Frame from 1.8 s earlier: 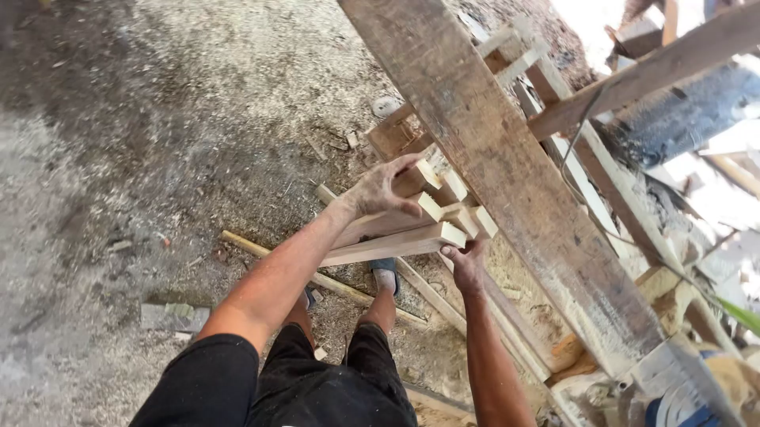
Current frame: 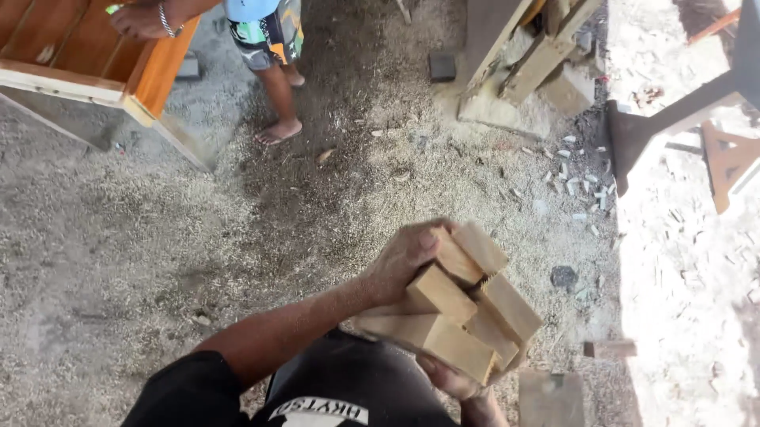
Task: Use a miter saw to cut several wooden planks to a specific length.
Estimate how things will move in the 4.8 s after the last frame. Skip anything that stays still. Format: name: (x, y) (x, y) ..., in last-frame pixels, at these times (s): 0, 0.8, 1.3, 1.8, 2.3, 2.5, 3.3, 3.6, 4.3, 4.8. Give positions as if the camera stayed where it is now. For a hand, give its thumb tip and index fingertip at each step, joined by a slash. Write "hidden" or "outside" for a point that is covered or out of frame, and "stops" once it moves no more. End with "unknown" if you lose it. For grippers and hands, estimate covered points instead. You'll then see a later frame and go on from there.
bundle of short cut wooden planks: (457, 306) (474, 44) outside outside outside outside outside outside outside outside
left hand: (431, 245)/(459, 252) outside outside outside outside outside outside outside outside outside
right hand: (416, 365)/(417, 350) outside outside outside outside outside outside outside outside outside

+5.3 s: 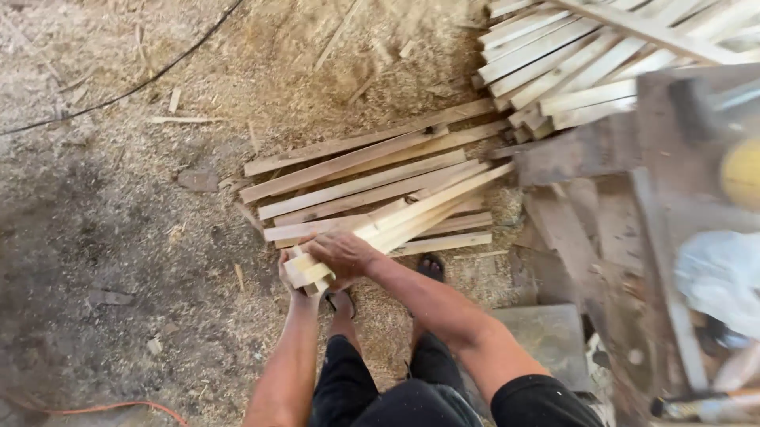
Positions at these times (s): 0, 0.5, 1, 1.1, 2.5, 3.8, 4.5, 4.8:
bundle of short cut wooden planks: (386, 231) (391, 177) stops
left hand: (288, 241)/(318, 233) (214, 318)/(230, 291) (218, 352)/(212, 352) (226, 353)/(227, 344) (151, 105)/(160, 110) outside outside outside
right hand: (324, 285)/(314, 254) (329, 269)/(335, 242) (378, 328)/(388, 316) (377, 323)/(385, 312) (285, 131)/(298, 148) outside outside outside

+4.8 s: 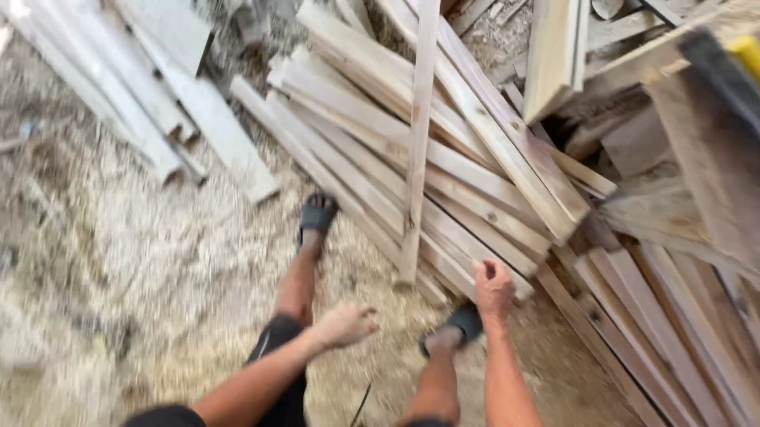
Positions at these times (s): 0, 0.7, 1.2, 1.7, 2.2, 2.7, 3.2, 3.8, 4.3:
bunch of long pale wooden planks: (420, 130) (430, 142) (353, 176) (366, 191) (359, 189) (348, 200) (259, 171) (233, 167) (241, 172)
narrow pale wooden plank: hidden (330, 138) (330, 138) (330, 138) (330, 138) (330, 138) (330, 138) (327, 181) (307, 152)
left hand: (378, 328)/(375, 313) (388, 244)/(386, 235) (365, 216)/(367, 213) (366, 216)/(370, 214) (361, 219)/(365, 218) (317, 214)/(319, 220) (306, 192)/(291, 193) (301, 205)/(297, 203) (295, 209)/(304, 205)
right hand: (476, 264)/(485, 262) (416, 177)/(437, 162) (404, 237)/(417, 218) (395, 235)/(409, 215) (382, 239)/(401, 222) (380, 251)/(390, 245) (354, 229)/(360, 220) (355, 230)/(365, 221) (355, 219)/(362, 218)

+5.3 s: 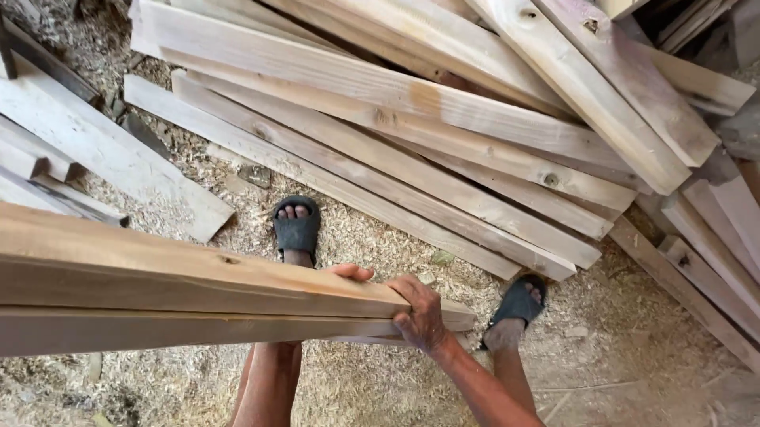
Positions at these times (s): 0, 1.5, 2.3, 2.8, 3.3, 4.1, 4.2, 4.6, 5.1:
bunch of long pale wooden planks: (226, 297) (160, 290) (128, 285) (138, 283) (135, 274) (140, 253) (159, 245) (182, 241) (249, 247)
narrow pale wooden plank: (226, 263) (132, 249) (91, 251) (101, 248) (104, 229) (129, 215) (132, 214) (143, 208) hidden
wide pinkish plank with dark knots: (623, 65) (457, 73) (444, 44) (408, 101) (414, 109) (407, 120) (409, 133) (411, 162) (302, 225)
pale plank with a small knot: (576, 77) (419, 61) (407, 91) hidden hidden (426, 93) (415, 111) (416, 138) (331, 180)
left hand: (273, 281)/(336, 275) (249, 244)/(318, 273) (246, 249)/(320, 278) (248, 248)/(318, 275) (252, 241)/(326, 267) (264, 245)/(326, 262) (290, 257)/(331, 259) (245, 279)/(292, 233) (215, 272)/(274, 241)
right hand: (398, 323)/(383, 292) (441, 130)/(503, 76) (458, 102)/(480, 79) (401, 122)/(438, 75) (435, 134)/(444, 94) (426, 158)/(441, 94) (426, 172)/(448, 119) (433, 178)/(447, 149) (409, 325)/(429, 271)

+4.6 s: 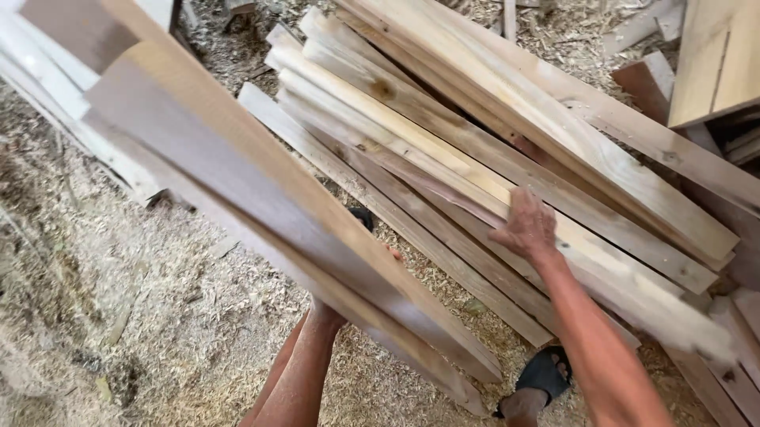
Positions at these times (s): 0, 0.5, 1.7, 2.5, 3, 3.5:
bunch of long pale wooden planks: (291, 225) (319, 247) (207, 388) hidden outside outside
wide pinkish plank with dark knots: (481, 208) (384, 237) (363, 217) hidden outside outside
pale plank with a small knot: (487, 187) (415, 205) (434, 23) hidden hidden hidden
left hand: (333, 272)/(378, 242) (287, 262)/(339, 248) outside/(420, 308) unknown
right hand: (494, 227)/(514, 204) (458, 357)/(484, 310) outside/(593, 402) outside outside outside

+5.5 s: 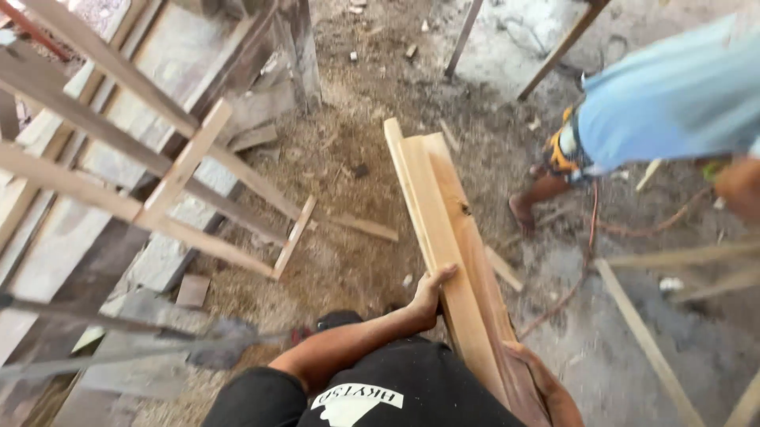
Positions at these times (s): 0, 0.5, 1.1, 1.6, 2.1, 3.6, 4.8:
bunch of long pale wooden planks: (445, 261) (421, 78) outside outside outside outside outside
wide pinkish plank with dark knots: (481, 279) (449, 82) outside outside outside outside outside
left hand: (454, 274)/(459, 274) (424, 70)/(430, 91) outside outside outside outside outside

